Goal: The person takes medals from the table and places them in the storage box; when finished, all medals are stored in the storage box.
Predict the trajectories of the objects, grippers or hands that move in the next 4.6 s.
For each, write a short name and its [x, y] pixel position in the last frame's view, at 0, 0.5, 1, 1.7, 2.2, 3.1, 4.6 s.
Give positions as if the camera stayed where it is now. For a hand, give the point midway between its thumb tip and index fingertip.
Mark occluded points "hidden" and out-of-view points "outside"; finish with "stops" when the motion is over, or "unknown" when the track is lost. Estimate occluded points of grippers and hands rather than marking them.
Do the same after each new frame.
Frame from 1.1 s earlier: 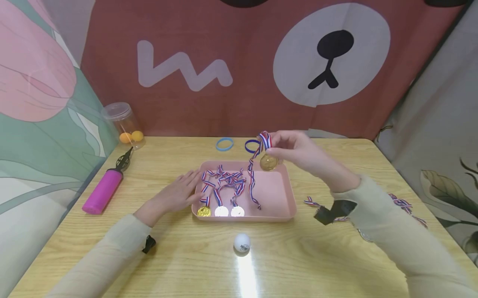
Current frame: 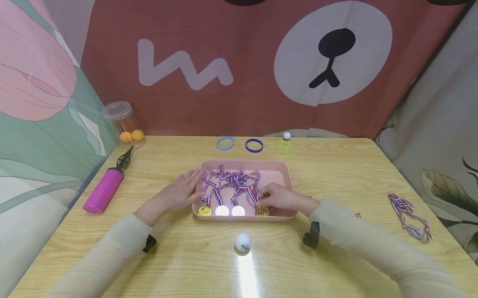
silver medal with striped ribbon: [358, 216] [358, 216] [358, 216] [358, 216] [358, 216] [365, 231] [372, 202]
right hand: [261, 206] [254, 204] [254, 205] [281, 185] [332, 183] [363, 228] [369, 188]

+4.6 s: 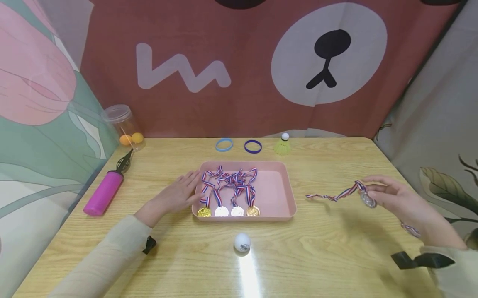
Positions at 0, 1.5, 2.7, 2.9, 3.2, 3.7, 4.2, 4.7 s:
silver medal with striped ribbon: [368, 199] [282, 177] [268, 208] [268, 209] stops
right hand: [367, 187] [282, 170] [268, 205] [268, 208] [267, 209] [267, 210] [276, 192] [331, 177]

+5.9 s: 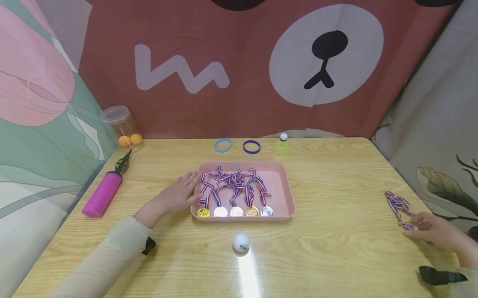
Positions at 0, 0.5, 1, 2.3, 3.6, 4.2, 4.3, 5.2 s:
silver medal with bunched striped ribbon: [409, 227] [407, 227] [402, 217] [358, 179] [289, 162] [278, 178] [278, 181] [281, 208]
right hand: [410, 228] [412, 224] [410, 217] [368, 176] [289, 153] [277, 171] [277, 175] [277, 204]

